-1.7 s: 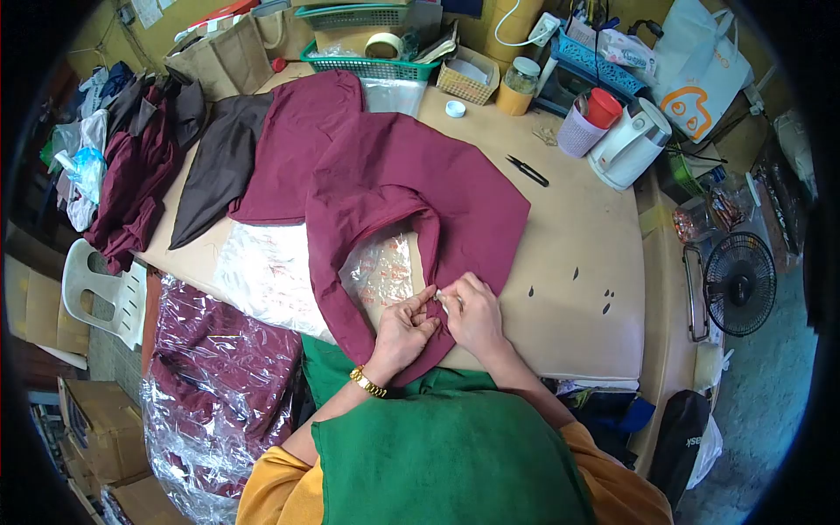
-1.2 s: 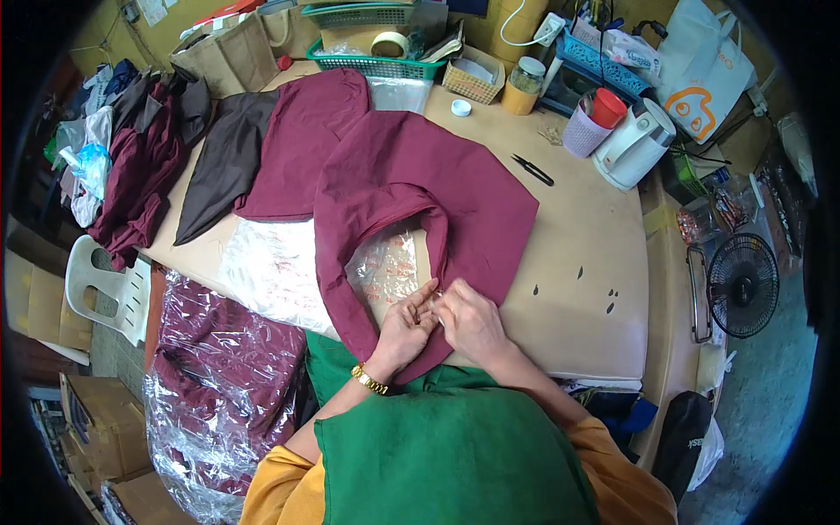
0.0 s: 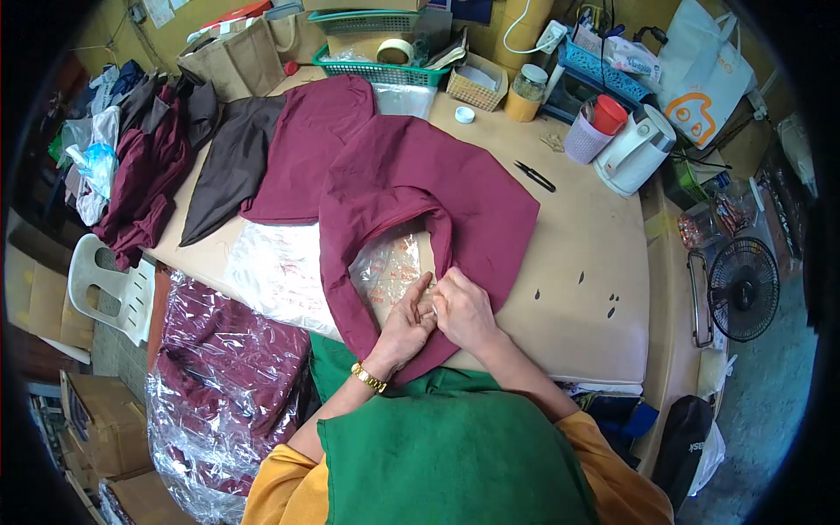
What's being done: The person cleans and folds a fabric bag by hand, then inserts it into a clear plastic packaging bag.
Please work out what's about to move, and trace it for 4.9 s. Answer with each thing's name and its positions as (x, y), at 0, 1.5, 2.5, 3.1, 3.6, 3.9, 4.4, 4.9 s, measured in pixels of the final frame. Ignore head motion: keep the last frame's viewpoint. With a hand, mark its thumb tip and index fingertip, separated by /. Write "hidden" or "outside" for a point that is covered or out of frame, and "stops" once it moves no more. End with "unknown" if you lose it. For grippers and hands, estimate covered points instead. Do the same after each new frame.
maroon fabric shoulder bag: (438, 206) (436, 199) (460, 276) (499, 146) (463, 263) (466, 259) stops
left hand: (438, 319)/(426, 272) (349, 265)/(338, 232) (352, 214)/(358, 218) (347, 238)/(342, 234) (377, 295)/(365, 279) (366, 268)/(359, 268) (367, 273)/(360, 262) (358, 264)/(360, 266)
right hand: (439, 297)/(441, 299) (492, 237)/(505, 236) (548, 217)/(546, 219) (648, 258)/(643, 253) (555, 305)/(563, 294) (566, 279)/(570, 277) (534, 279)/(545, 278) (573, 265)/(577, 261)

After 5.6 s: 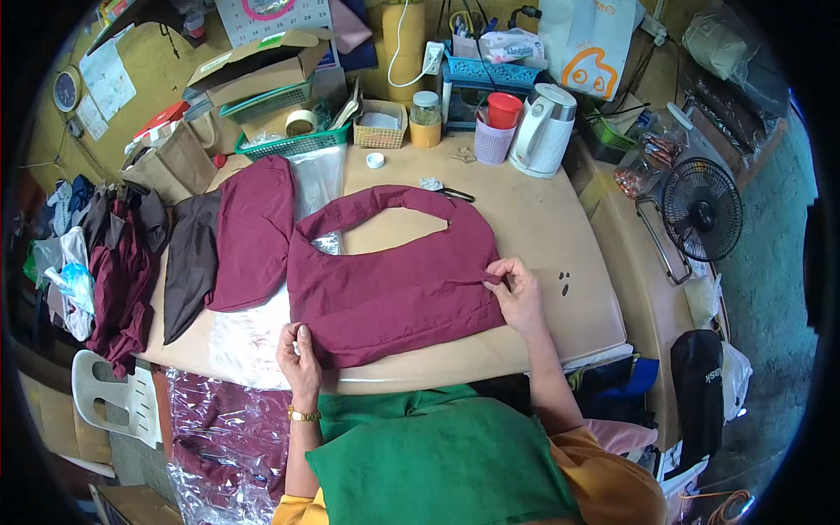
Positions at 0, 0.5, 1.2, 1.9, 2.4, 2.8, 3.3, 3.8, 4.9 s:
maroon fabric shoulder bag: (394, 291) (405, 300) (387, 307) (391, 304) (388, 304) (386, 303) (387, 305) (388, 305) (440, 302)
left hand: (302, 327)/(307, 333) (304, 330)/(309, 337) (471, 293)/(460, 288) (474, 299)/(464, 290) (472, 308)/(463, 299) (468, 312)/(466, 302) (470, 306)/(470, 299) (471, 305)/(469, 299) (432, 357)/(420, 294)
right hand: (486, 279)/(493, 275) (503, 259)/(504, 274) (518, 268)/(506, 277) (480, 335)/(500, 324) (488, 331)/(502, 320) (478, 305)/(485, 299) (483, 301)/(489, 299) (485, 300)/(488, 296) (541, 316)/(551, 303)

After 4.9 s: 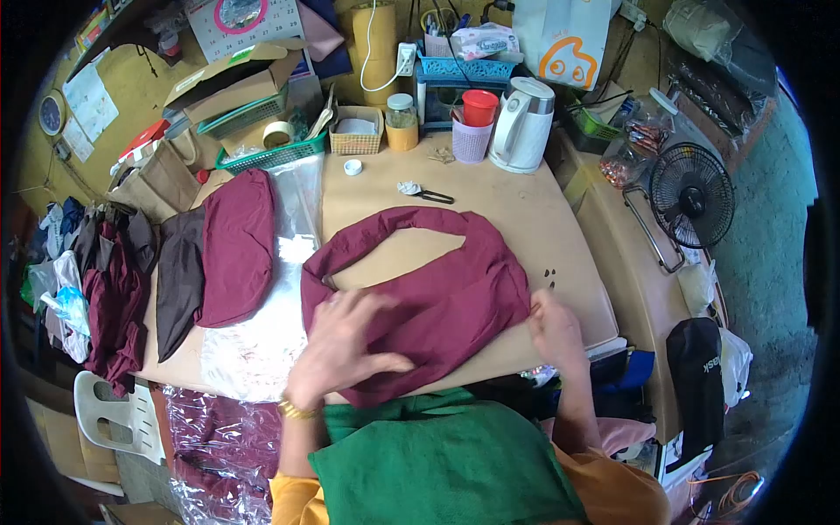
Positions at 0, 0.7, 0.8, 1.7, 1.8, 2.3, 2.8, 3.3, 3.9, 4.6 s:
maroon fabric shoulder bag: (420, 308) (387, 305) (387, 303) (362, 322) (362, 322) (363, 320) (387, 318) (389, 316) (387, 312) (399, 326)
left hand: (408, 366)/(392, 304) (282, 311)/(283, 319) (289, 333)/(283, 337) (451, 298)/(443, 294) (449, 294)/(442, 296) (446, 333)/(424, 299) (320, 377)/(318, 368) (325, 381)/(323, 368) (368, 352)/(335, 310) (302, 282)/(298, 273)
right hand: (525, 317)/(535, 303) (497, 250)/(496, 257) (497, 254)/(498, 266) (465, 286)/(470, 286) (458, 301)/(467, 294) (462, 306)/(467, 297) (493, 325)/(493, 321) (493, 340)/(493, 337) (422, 326)/(437, 282) (471, 251)/(472, 241)

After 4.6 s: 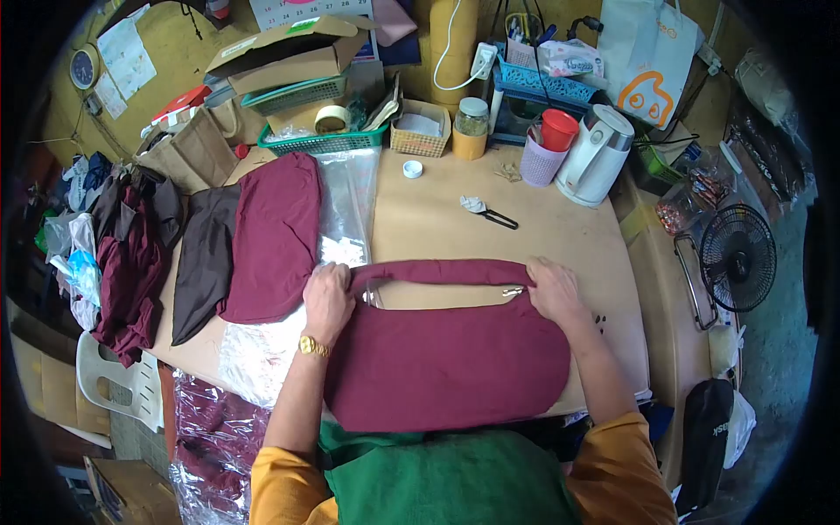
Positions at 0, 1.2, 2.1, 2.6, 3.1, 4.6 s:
maroon fabric shoulder bag: (446, 357) (446, 338) (450, 330) (449, 336) (452, 329) (450, 327)
left hand: (345, 292)/(343, 283) (486, 390)/(478, 335) (441, 390)/(442, 387) (389, 422)/(383, 406) (421, 394)/(394, 350) (270, 326)/(267, 324)
right hand: (532, 287)/(536, 278) (491, 363)/(499, 323) (508, 374)/(511, 368) (486, 359)/(500, 313) (387, 379)/(374, 337) (300, 377)/(294, 352)

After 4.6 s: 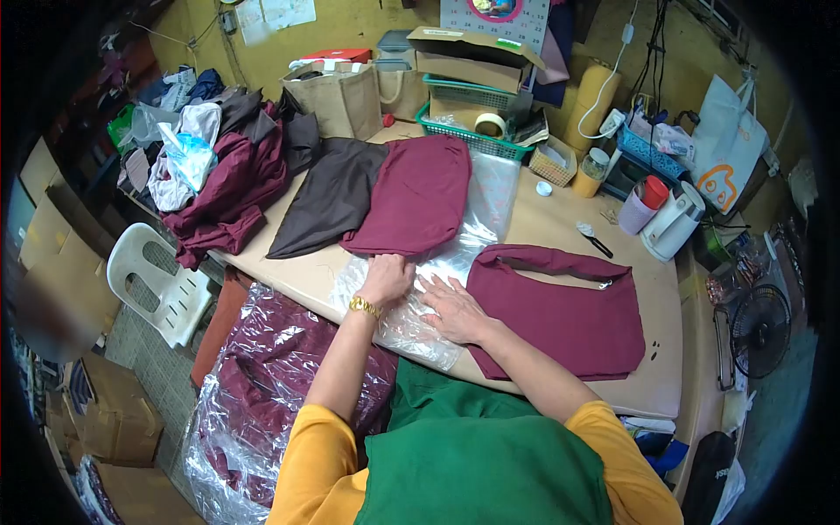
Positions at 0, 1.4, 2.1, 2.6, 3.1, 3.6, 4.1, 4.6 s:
clear plastic packaging bag: hidden hidden hidden (391, 294) (394, 308) (227, 368) (269, 380) (311, 400)
pack of clear plastic bags: (413, 295) (410, 266) (423, 262) (418, 259) (417, 270) (416, 274) (414, 264) (414, 264)
folded maroon fabric bag: (413, 197) (380, 195) stops
left hand: (406, 268)/(401, 266) (442, 271)/(428, 248) (410, 252)/(411, 254) (378, 297)/(378, 300) (394, 331)/(391, 332) (102, 477)/(101, 467) (371, 375)/(370, 368) (388, 342)/(379, 344)
right hand: (424, 319)/(423, 297) (447, 252)/(449, 252) (417, 297)/(409, 292) (403, 302)/(398, 281) (386, 317)/(377, 291) (398, 259)/(396, 238) (372, 366)/(374, 360) (415, 332)/(419, 336)

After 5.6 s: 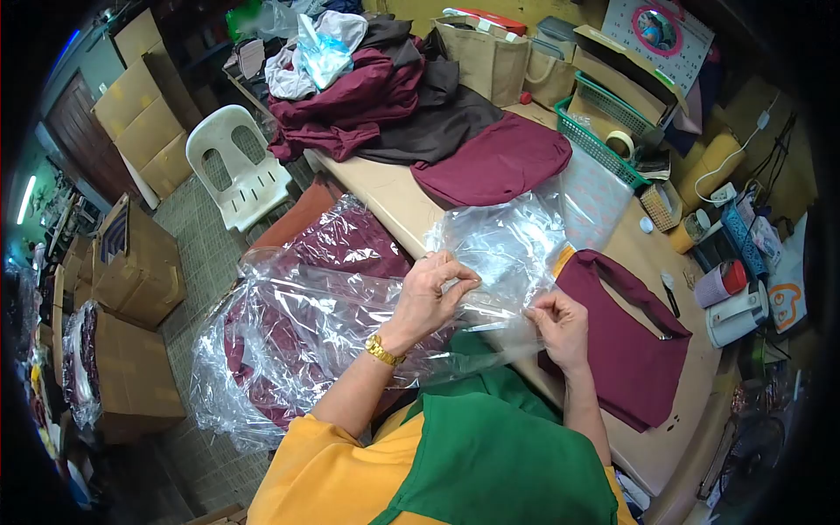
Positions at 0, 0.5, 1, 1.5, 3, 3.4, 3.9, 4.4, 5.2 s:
clear plastic packaging bag: (374, 322) (398, 326) (419, 342) (563, 349) (601, 373) (603, 367) (598, 363) (604, 375) (582, 227)
left hand: (477, 279)/(471, 281) (490, 281)/(486, 290) (484, 291)/(480, 305) (487, 283)/(493, 301) (549, 284)/(544, 302) (530, 301)/(533, 310) (510, 359)/(510, 356) (499, 351)/(516, 331) (609, 338)/(618, 292)
right hand: (534, 307)/(532, 314) (553, 329)/(555, 335) (568, 339)/(570, 353) (647, 368)/(641, 375) (679, 389)/(666, 387) (699, 388)/(677, 401) (691, 372)/(679, 359) (694, 401)/(678, 407) (619, 387)/(642, 365)

